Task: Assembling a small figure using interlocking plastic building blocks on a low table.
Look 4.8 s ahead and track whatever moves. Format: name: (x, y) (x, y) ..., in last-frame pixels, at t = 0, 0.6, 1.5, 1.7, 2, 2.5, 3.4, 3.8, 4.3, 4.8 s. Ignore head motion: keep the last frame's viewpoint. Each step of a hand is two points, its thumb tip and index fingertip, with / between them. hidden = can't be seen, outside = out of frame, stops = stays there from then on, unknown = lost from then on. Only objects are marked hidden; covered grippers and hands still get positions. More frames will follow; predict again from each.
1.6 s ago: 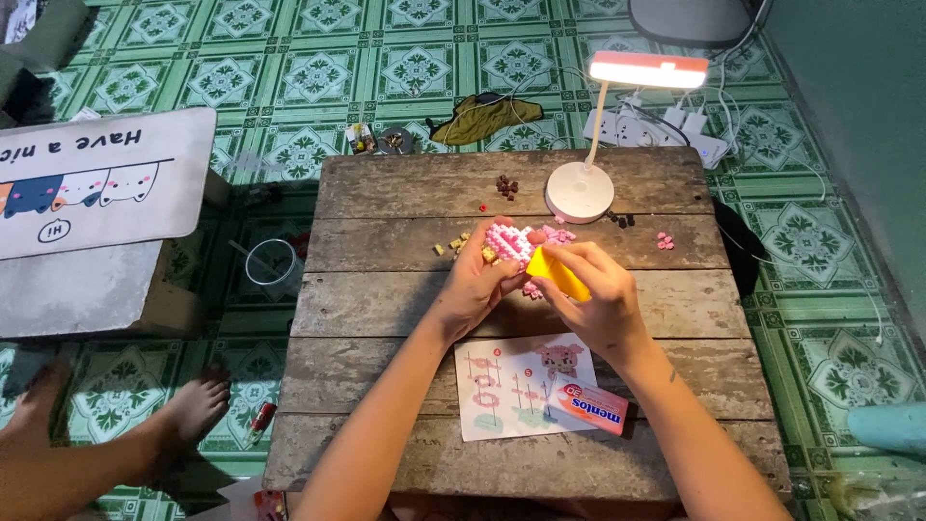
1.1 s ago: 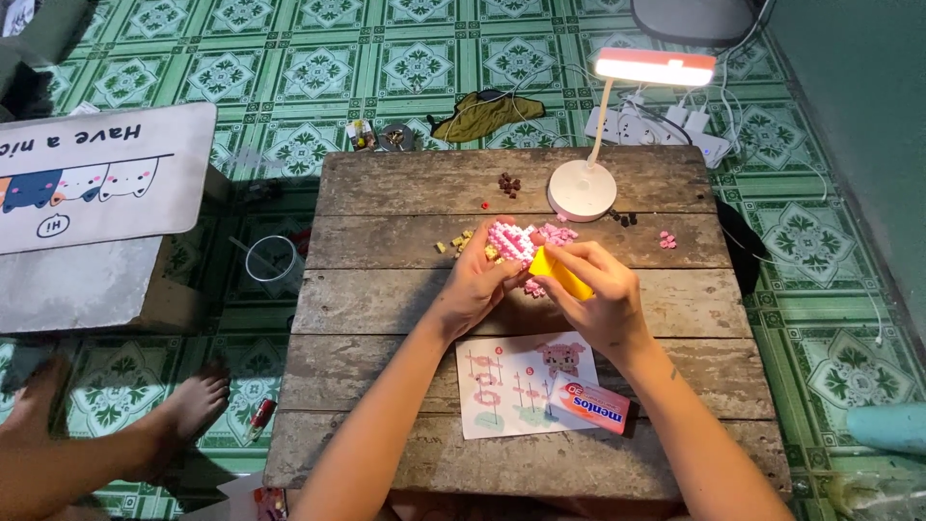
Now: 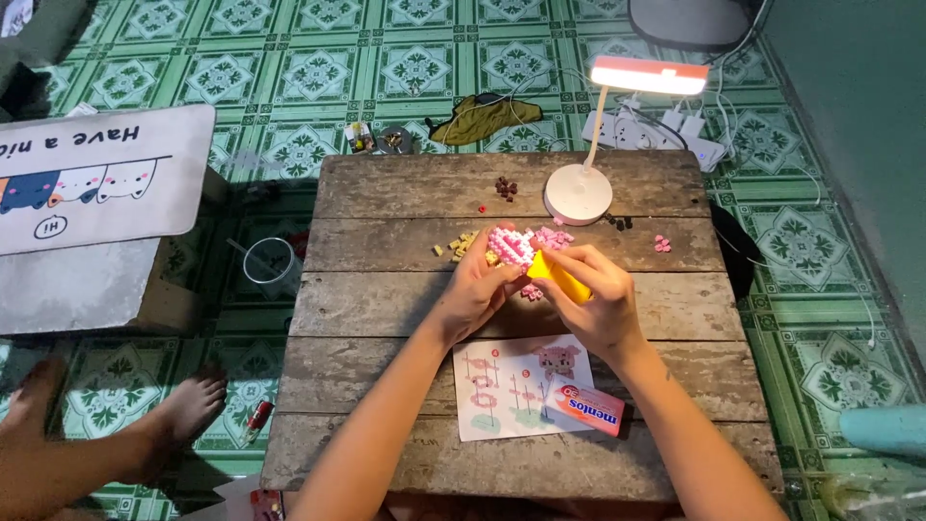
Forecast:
pink and yellow block figure: (508, 247) (496, 238) (376, 222) (373, 232) stops
yellow brick separator tool: (558, 275) (563, 271) (596, 293) (638, 301) stops
flat strip of pink blocks: hidden hidden (399, 202) (467, 224) (524, 254) (522, 261) (510, 248) (526, 253) stops
left hand: (522, 269)/(513, 225) (510, 252)/(503, 226) (402, 200)/(391, 203) (469, 216)/(463, 207) (530, 256)/(519, 241) (531, 263)/(530, 249) (516, 251)/(520, 237) (523, 254)/(525, 239) (518, 251)/(523, 236) (526, 260)/(527, 235)
right hand: (537, 279)/(541, 251) (545, 278)/(545, 249) (586, 272)/(590, 262) (557, 264)/(556, 252) (546, 264)/(541, 258) (539, 264)/(540, 262) (555, 262)/(553, 256) (548, 257)/(550, 242) (548, 263)/(541, 257) (531, 272)/(530, 262)

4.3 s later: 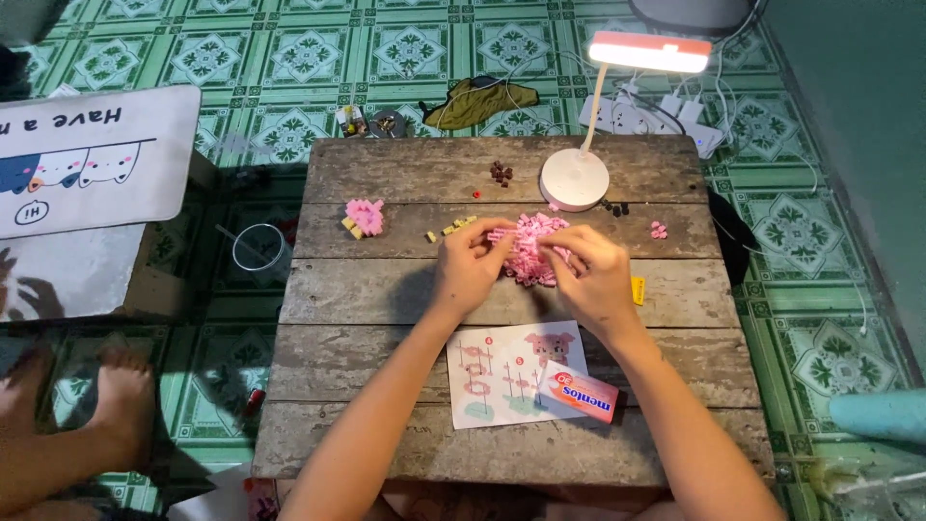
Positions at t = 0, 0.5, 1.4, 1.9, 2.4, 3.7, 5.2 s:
flat strip of pink blocks: (506, 236) (513, 239) (513, 236) (524, 239) (516, 231) (525, 243) (530, 243)
left hand: (511, 238)/(517, 222) (520, 247)/(521, 221) (516, 247)/(515, 220) (524, 247)/(523, 225) (514, 241)/(513, 223) (526, 247)/(524, 231) (531, 249)/(533, 245)
right hand: (542, 250)/(535, 243) (524, 259)/(523, 249) (524, 267)/(520, 256) (534, 249)/(532, 244) (518, 267)/(517, 267) (532, 243)/(531, 233) (538, 246)/(533, 231)

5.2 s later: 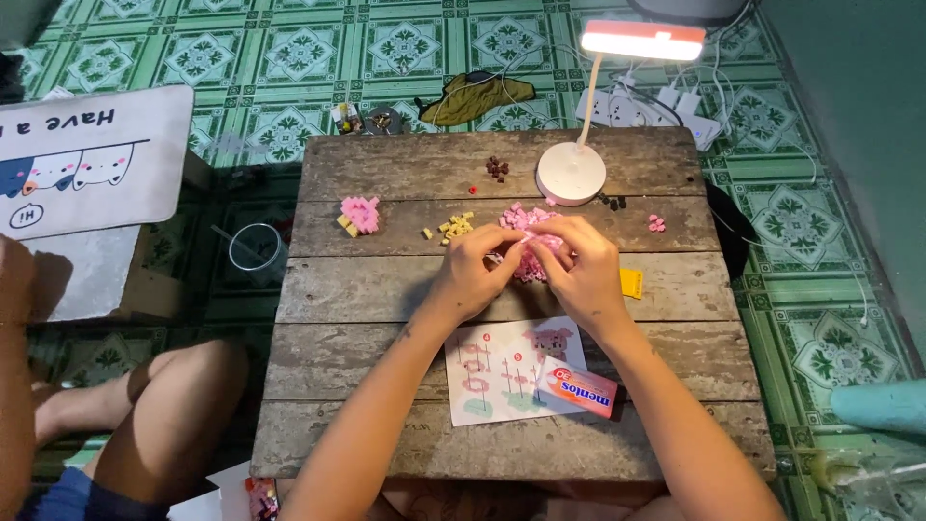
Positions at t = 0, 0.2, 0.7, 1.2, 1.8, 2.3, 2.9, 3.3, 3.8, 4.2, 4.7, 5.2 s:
pink and yellow block figure: (359, 216) (359, 216) (359, 216) (359, 216) (382, 214) (520, 246) (525, 240) (528, 240) (539, 243) stops
flat strip of pink blocks: (525, 237) (527, 243) (531, 238) (531, 237) (556, 224) (543, 226) hidden hidden hidden hidden hidden hidden
left hand: (526, 244)/(529, 239) (524, 242)/(527, 235) (522, 241)/(530, 233) (522, 250)/(526, 236) (399, 221)/(373, 194) (527, 270)/(528, 209) (508, 245)/(519, 222) (526, 248)/(532, 227) (529, 255)/(539, 235) stops
right hand: (534, 241)/(528, 226) (531, 243)/(532, 235) (531, 246)/(532, 225) (539, 242)/(535, 227) (544, 242)/(542, 225) (526, 252)/(530, 229) (534, 245)/(541, 236) (541, 237)/(556, 200) (543, 242)/(551, 201) (542, 243)/(550, 203) (538, 244)/(544, 203) (536, 248)/(536, 209)

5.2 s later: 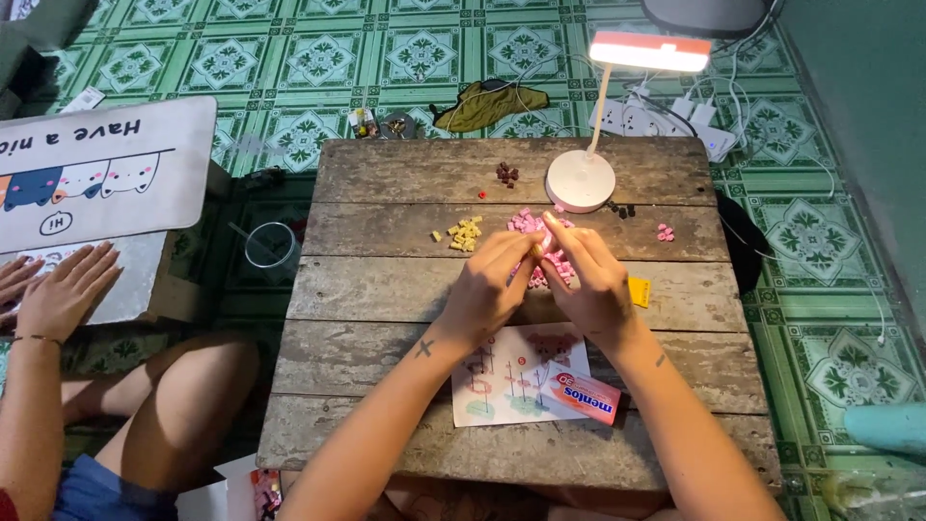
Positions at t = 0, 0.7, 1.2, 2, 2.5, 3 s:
pink and yellow block figure: (543, 249) (540, 251) (437, 205) (413, 235) stops
left hand: (539, 257)/(546, 237) (537, 256)/(545, 244) (434, 197)/(434, 187) (519, 245)/(515, 226) (526, 255)/(530, 239) (522, 258)/(527, 241)
right hand: (542, 253)/(543, 214) (542, 253)/(532, 225) (527, 262)/(525, 255) (540, 251)/(539, 236) (535, 253)/(534, 247) (534, 256)/(533, 246)

